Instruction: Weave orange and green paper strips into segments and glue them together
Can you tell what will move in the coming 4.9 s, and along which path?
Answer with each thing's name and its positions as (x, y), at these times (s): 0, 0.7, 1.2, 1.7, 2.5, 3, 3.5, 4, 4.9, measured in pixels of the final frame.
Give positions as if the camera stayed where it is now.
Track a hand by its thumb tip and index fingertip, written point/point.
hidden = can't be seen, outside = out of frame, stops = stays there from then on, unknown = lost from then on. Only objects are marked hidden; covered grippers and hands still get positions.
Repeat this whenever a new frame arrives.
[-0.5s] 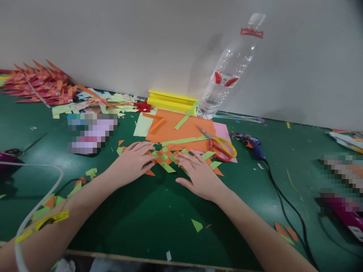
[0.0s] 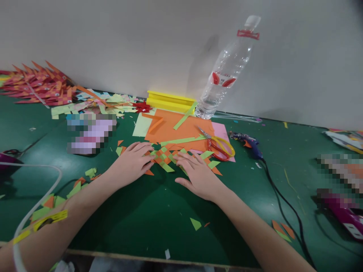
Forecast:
left hand: (153, 162)/(154, 160) (153, 163)/(153, 161) (152, 161)/(155, 154) (152, 161)/(152, 157) (152, 161)/(153, 160) (152, 160)/(153, 159) (152, 160)/(152, 160) (152, 160)/(152, 160) (125, 145)/(131, 152)
right hand: (175, 180)/(175, 168) (198, 162)/(196, 166) (194, 166)/(195, 169) (193, 166)/(195, 169) (176, 174)/(177, 168) (172, 176)/(173, 168) (189, 165)/(188, 162) (198, 162)/(195, 167) (197, 163)/(196, 166)

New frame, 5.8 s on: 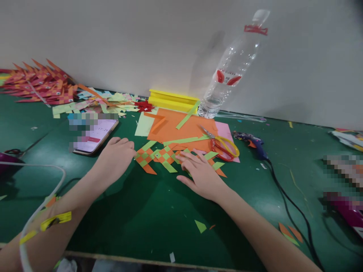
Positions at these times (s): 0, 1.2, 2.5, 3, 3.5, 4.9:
left hand: (127, 152)/(131, 162) (145, 157)/(156, 158) (124, 143)/(128, 149) (122, 147)/(125, 155) unknown
right hand: (177, 176)/(180, 172) (185, 171)/(184, 169) (203, 162)/(199, 165) (205, 160)/(201, 164) (188, 158)/(186, 155) (179, 113)/(174, 113)

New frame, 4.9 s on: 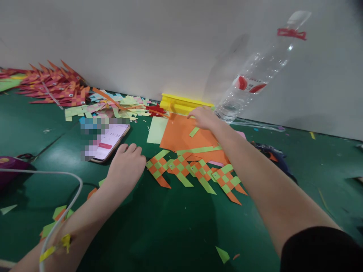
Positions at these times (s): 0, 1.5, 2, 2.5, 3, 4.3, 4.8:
red tassel with cord loop: hidden hidden hidden (159, 106) (158, 140) (147, 159) (141, 155)
red tassel: hidden hidden hidden (157, 109) (162, 129) (158, 145) (173, 130)
green paper strip: (196, 129) (166, 127) stops
folded orange paper strip: (171, 113) (172, 116) hidden hidden hidden hidden (168, 144)
left hand: (136, 159)/(138, 166) (137, 159)/(138, 165) (136, 159)/(139, 164) (135, 159)/(139, 164) (150, 148)/(149, 145) (151, 146)/(146, 140) (144, 138)/(138, 135)
right hand: (193, 119)/(187, 120) (177, 121)/(170, 119) (163, 111)/(162, 116) (165, 101)/(158, 103) (160, 123)/(163, 120) (157, 152)/(153, 151) (172, 128)/(167, 128)

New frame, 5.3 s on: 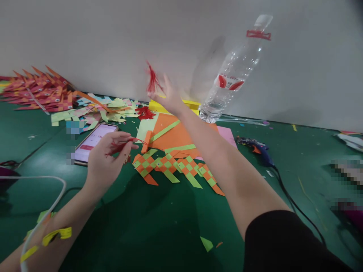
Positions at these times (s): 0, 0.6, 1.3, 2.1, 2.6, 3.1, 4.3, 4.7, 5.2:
red tassel with cord loop: (118, 147) (131, 153) (133, 155) (143, 161) (178, 163) (158, 174) (150, 187) (156, 186) (164, 188)
red tassel: (152, 79) (153, 95) stops
green paper strip: (166, 130) (166, 130) (150, 140) (164, 134) stops
folded orange paper strip: (147, 141) (147, 140) (140, 133) hidden hidden hidden hidden hidden hidden
left hand: (132, 143)/(129, 137) (142, 151)/(142, 145) (141, 152)/(145, 147) (150, 161)/(151, 158) (142, 156)/(146, 148) (159, 165)/(161, 177) (154, 164)/(156, 170) (157, 165)/(158, 174) (154, 164)/(148, 171)
right hand: (150, 95)/(157, 76) (156, 136)/(153, 141) (153, 135)/(152, 132) (157, 160)/(157, 164) (182, 153)/(181, 156) (167, 176)/(166, 180) (162, 169)/(165, 168) (152, 178)/(153, 176) (153, 174)/(155, 180)

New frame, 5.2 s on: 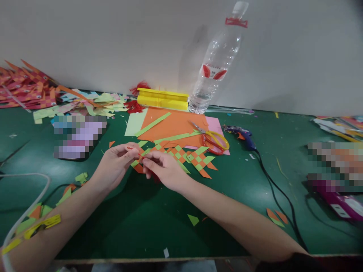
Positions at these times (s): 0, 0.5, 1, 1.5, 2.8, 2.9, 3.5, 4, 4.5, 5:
scissors with red and yellow handles: (208, 137) (208, 137) (208, 137) (208, 137) (204, 134) (205, 133) (208, 132) (220, 128) (236, 123) (187, 150)
red tassel with cord loop: (152, 173) (152, 152) (143, 154) (140, 156) (141, 159) (142, 160) (145, 162) (139, 159) (141, 162) (142, 162)
left hand: (141, 151)/(137, 158) (135, 142)/(138, 144) (146, 156)/(156, 158) (139, 146)/(145, 152) (130, 143)/(138, 147) (131, 144)/(138, 146) (133, 145)/(140, 146) (129, 141)/(138, 141) (136, 145)/(145, 151) (130, 139)/(144, 143)
right hand: (141, 161)/(143, 166) (152, 149)/(148, 156) (142, 159)/(150, 169) (141, 161)/(148, 170) (207, 134)/(206, 130) (212, 138)/(213, 133) (214, 140)/(215, 132) unknown

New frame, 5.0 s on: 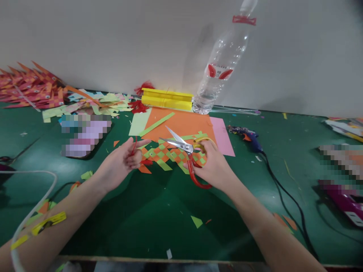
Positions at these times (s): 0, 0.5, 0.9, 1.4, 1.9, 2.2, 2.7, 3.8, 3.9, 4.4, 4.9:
scissors with red and yellow handles: (191, 150) (196, 144) (200, 142) (200, 142) (188, 151) (174, 162) (174, 171) (166, 190) stops
red tassel with cord loop: (146, 162) (145, 162) (145, 163) (142, 158) (141, 168) (142, 171) (146, 189) (156, 206) (155, 206) (153, 192) (152, 192)
left hand: (134, 139)/(147, 143) (137, 146)/(140, 151) (139, 151)/(134, 153) (136, 145)/(135, 148) (135, 144)/(130, 146) (137, 147)/(133, 149) (149, 170)/(144, 171) (159, 191)/(154, 192) (159, 189)/(154, 192) (158, 181)/(154, 188) (156, 181)/(154, 188)
right hand: (188, 162)/(195, 147) (193, 157)/(199, 144) (194, 155)/(202, 141) (194, 154)/(202, 140) (189, 162)/(192, 146) (178, 174)/(182, 154) (182, 177)/(180, 158) (177, 194)/(172, 174) (176, 196)/(171, 175) (174, 205)/(173, 179) (175, 198)/(175, 179)

